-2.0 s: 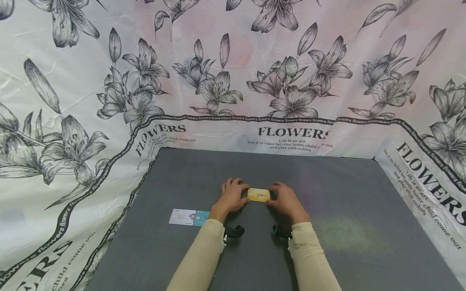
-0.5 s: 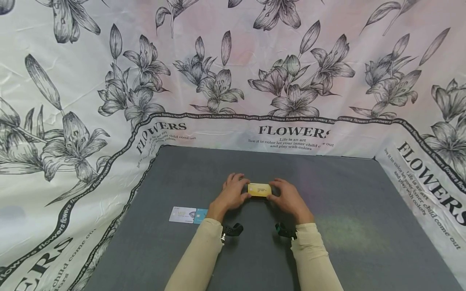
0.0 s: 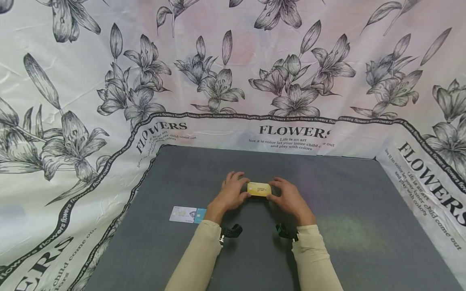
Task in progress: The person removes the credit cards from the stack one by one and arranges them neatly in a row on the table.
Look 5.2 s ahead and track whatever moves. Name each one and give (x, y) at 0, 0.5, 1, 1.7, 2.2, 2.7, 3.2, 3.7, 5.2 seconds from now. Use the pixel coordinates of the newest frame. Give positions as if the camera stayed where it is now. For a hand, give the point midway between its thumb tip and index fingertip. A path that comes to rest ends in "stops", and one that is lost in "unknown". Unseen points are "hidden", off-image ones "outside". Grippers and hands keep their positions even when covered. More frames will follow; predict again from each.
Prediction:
yellow card: (259, 189) (257, 191) (256, 192) (253, 195) (252, 198) (249, 203) (244, 208) (239, 212) (233, 219)
left hand: (254, 187) (252, 188) (251, 190) (247, 194) (246, 197) (242, 202) (237, 206) (233, 211) (228, 216)
right hand: (271, 189) (270, 190) (269, 191) (267, 194) (266, 197) (262, 202) (256, 207) (252, 212) (247, 220)

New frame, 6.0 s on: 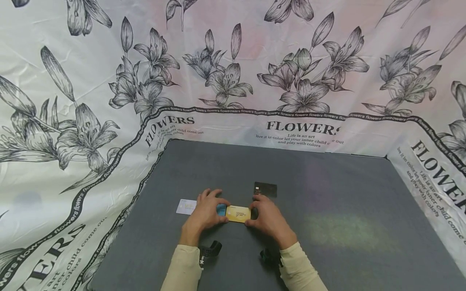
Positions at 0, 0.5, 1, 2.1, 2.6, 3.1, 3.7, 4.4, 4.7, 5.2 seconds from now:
left hand: (233, 211) (233, 211) (233, 211) (234, 210) (238, 203) (249, 193) unknown
right hand: (251, 216) (251, 216) (250, 216) (250, 213) (259, 205) (272, 195) (279, 188) stops

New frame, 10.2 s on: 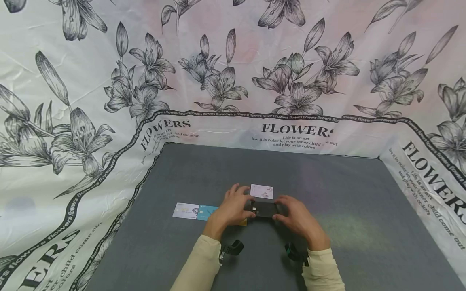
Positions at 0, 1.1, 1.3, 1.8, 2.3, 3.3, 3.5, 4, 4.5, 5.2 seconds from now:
black card: (264, 209) (260, 218) stops
left hand: (259, 207) (255, 215) (255, 216) (254, 218) (254, 217) (254, 217) (254, 216) (255, 211) (256, 200) (258, 190)
right hand: (277, 209) (273, 217) (273, 218) (273, 220) (273, 220) (272, 219) (273, 219) (274, 213) (277, 204) (278, 195)

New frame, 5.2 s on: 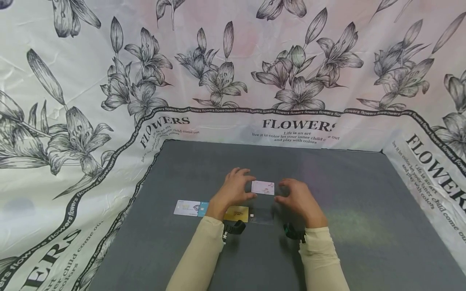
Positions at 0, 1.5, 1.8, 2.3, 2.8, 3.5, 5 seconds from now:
pale pink card: (263, 188) (262, 187) (262, 187) (264, 186) (265, 185) (270, 187) (285, 204)
left hand: (260, 186) (257, 185) (258, 185) (258, 183) (259, 183) (263, 185) (277, 202)
right hand: (280, 191) (275, 187) (275, 187) (276, 185) (277, 184) (282, 186) (297, 203)

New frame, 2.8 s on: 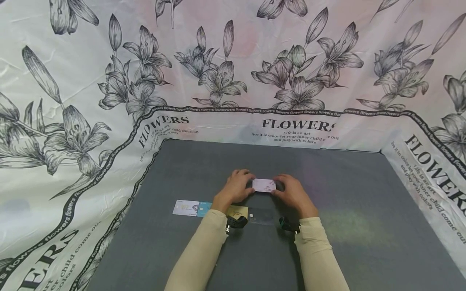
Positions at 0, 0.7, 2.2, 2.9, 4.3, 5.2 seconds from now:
pale pink card: (264, 185) (269, 187) (284, 204) (289, 214) (288, 218) (287, 219)
left hand: (258, 183) (263, 185) (276, 203) (282, 212) (280, 217) (280, 217)
right hand: (277, 184) (282, 186) (297, 203) (301, 213) (300, 218) (299, 219)

